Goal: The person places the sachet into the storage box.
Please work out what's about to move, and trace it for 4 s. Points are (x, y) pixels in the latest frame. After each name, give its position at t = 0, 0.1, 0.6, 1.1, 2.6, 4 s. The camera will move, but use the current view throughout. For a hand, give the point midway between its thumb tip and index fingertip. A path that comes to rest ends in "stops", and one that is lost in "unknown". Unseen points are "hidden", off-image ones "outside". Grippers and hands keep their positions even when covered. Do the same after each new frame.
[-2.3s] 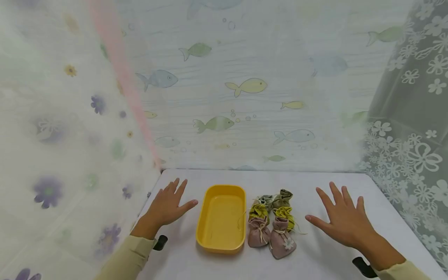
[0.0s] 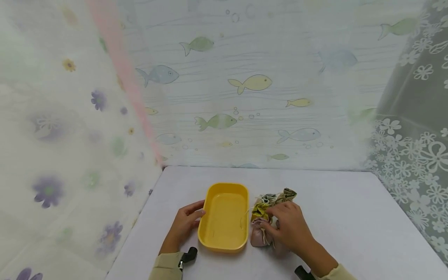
pink drawstring sachet: (259, 236) (259, 236) (260, 236) (259, 236) (249, 215) (227, 192)
left hand: (204, 205) (204, 205) (204, 205) (204, 206) (206, 201) (206, 193)
right hand: (261, 221) (260, 223) (261, 224) (261, 225) (249, 204) (225, 182)

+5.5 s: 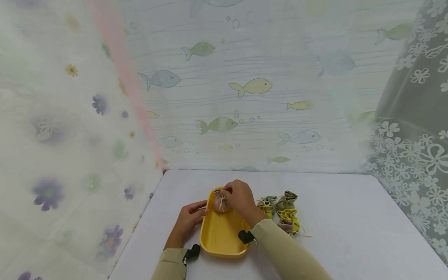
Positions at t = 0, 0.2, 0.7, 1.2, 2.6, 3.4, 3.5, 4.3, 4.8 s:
pink drawstring sachet: (222, 202) (222, 202) (223, 202) (224, 212) stops
pink drawstring sachet with white flower: (286, 228) (286, 228) (286, 228) (286, 228) (286, 228) (286, 228) (286, 228) (293, 254) (299, 260)
left hand: (207, 205) (207, 205) (207, 205) (207, 205) (208, 212) (207, 213) (207, 213) (208, 217) (209, 222)
right hand: (220, 192) (220, 192) (223, 192) (228, 195) (274, 215) (288, 227) (287, 229) (289, 234) (292, 240)

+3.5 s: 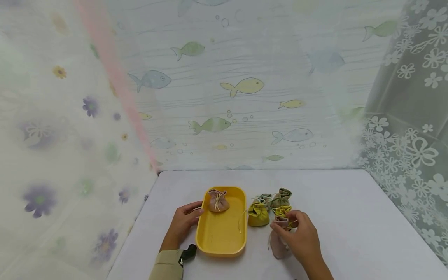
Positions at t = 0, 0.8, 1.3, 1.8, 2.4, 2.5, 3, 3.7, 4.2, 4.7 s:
pink drawstring sachet with white flower: (279, 241) (282, 244) (287, 249) (283, 247) (277, 241) (276, 241) (270, 232) (260, 225) (247, 221) (242, 215)
left hand: (202, 205) (203, 209) (203, 214) stops
right hand: (276, 219) (278, 224) (280, 229) (279, 229) (276, 226) (275, 225) (269, 219) (256, 211) (244, 206) (236, 201)

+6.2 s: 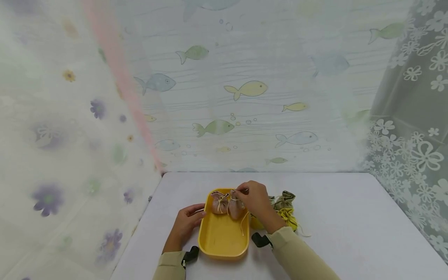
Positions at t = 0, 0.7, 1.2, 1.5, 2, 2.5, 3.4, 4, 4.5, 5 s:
right hand: (232, 193) (233, 194) (233, 193) (238, 194) (248, 201) (255, 209) (256, 212) (255, 211) (258, 210) (261, 210)

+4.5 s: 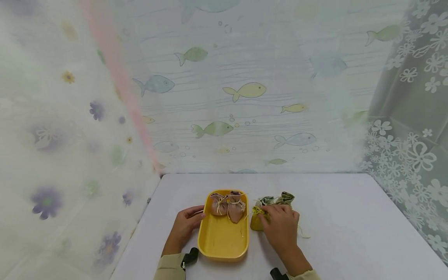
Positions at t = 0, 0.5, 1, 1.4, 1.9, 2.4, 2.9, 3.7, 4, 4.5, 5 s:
yellow drawstring sachet: (258, 220) (258, 221) (258, 220) (257, 218) (255, 215) (247, 214) (236, 215) (224, 216) (222, 217) (219, 220) (218, 221)
right hand: (258, 211) (260, 211) (259, 210) (259, 208) (257, 203) (248, 201) (236, 203) (222, 206) (218, 207) (216, 210) (215, 211)

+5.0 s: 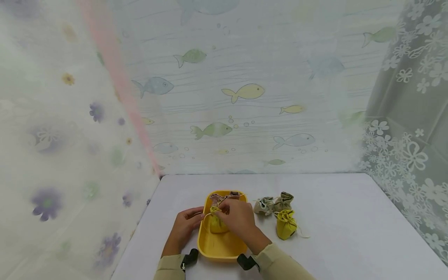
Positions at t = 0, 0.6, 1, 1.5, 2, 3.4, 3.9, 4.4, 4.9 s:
right hand: (214, 211) (214, 211) (218, 210) (231, 209) (246, 210) (278, 212) (282, 216) stops

